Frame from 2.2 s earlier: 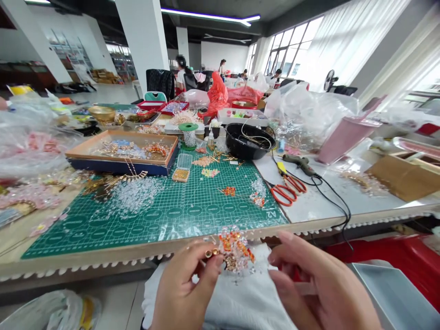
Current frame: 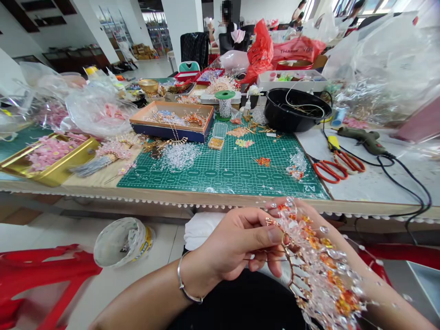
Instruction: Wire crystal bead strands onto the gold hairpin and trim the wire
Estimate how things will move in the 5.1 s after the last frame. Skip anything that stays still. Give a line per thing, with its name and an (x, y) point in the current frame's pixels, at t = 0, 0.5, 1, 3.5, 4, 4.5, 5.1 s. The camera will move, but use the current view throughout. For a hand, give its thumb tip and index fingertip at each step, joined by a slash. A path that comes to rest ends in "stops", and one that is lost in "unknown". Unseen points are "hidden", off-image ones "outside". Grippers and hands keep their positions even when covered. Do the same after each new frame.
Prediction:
gold hairpin with orange and clear crystal beads: (313, 261) (309, 261) (290, 242) (267, 120) (271, 111) (292, 88) (301, 86)
red-handled wire snips with wrapped grips: (349, 159) (349, 159) (349, 159) (345, 155) (378, 145) (364, 129) (353, 120)
left hand: (289, 235)/(275, 240) (283, 231)/(271, 239) (267, 215)/(259, 224) (268, 116)/(259, 130) (265, 115)/(267, 112) (284, 87)/(288, 85) (296, 83)/(295, 85)

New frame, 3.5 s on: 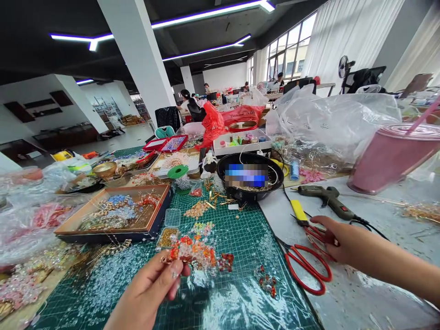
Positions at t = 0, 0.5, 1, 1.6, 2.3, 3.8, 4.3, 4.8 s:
gold hairpin with orange and clear crystal beads: (192, 253) (202, 226) (218, 197) (231, 186) (237, 186) (247, 177) (220, 156) outside
red-handled wire snips with wrapped grips: (318, 237) (344, 241) (314, 239) (296, 227) (270, 212) (270, 185) (318, 234) (320, 248)
left hand: (185, 259)/(186, 268) (194, 238)/(197, 228) (207, 200)/(214, 194) (224, 186)/(227, 184) (234, 190)/(236, 189) (239, 169)/(237, 173) (216, 160)/(214, 166) (148, 329)/outside
right hand: (326, 244)/(309, 223) (317, 235)/(319, 240) (293, 238)/(295, 234) (281, 226)/(280, 216) (262, 216)/(262, 205) (261, 186)/(266, 183) (314, 222)/(308, 221) unknown

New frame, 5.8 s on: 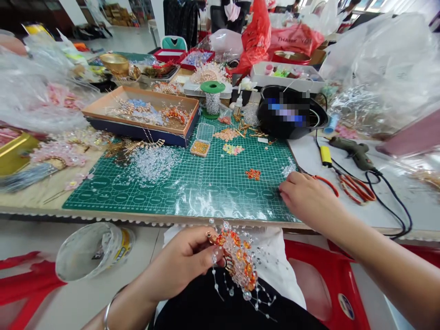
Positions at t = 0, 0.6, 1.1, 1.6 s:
gold hairpin with orange and clear crystal beads: (235, 257) (241, 274) (241, 281) (211, 304)
wire strand of orange and clear beads: hidden (296, 192) (286, 219) (270, 268)
left hand: (226, 249)/(224, 263) (230, 264)/(226, 276) (230, 271)/(228, 283) (219, 226)/(224, 273)
right hand: (283, 193)/(286, 197) (312, 182)/(311, 186) unknown

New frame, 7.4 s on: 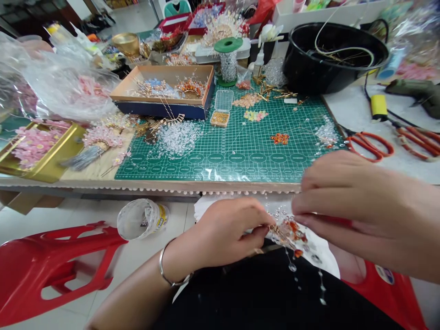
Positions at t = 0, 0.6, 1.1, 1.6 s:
gold hairpin with orange and clear crystal beads: (283, 229) (265, 204) (255, 188) (258, 192)
wire strand of orange and clear beads: (304, 247) (287, 222) (280, 203) (263, 261)
left hand: (264, 229)/(277, 230) (267, 220)/(273, 211) (244, 194)/(252, 192) (240, 207)/(249, 194)
right hand: (293, 209)/(303, 224) (272, 203)/(288, 216) (262, 224)/(258, 217) (271, 233)/(296, 287)

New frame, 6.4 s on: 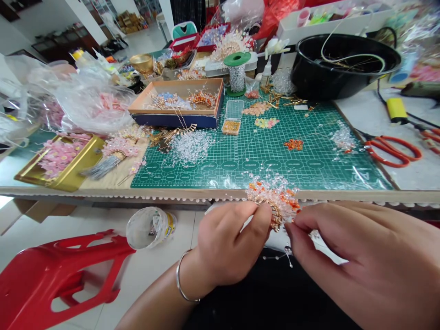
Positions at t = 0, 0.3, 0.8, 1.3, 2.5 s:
gold hairpin with orange and clear crystal beads: (275, 200) (275, 201) (287, 222) (280, 219) (278, 213)
wire strand of orange and clear beads: (289, 247) (308, 236) (298, 243) (306, 233) hidden
left hand: (265, 222)/(270, 210) (266, 225)/(272, 212) (277, 225)/(282, 220) (264, 216)/(257, 236) (263, 220)/(264, 224)
right hand: (292, 225)/(300, 232) (293, 226)/(299, 226) (294, 217)/(288, 213) (329, 221)/(314, 215) unknown

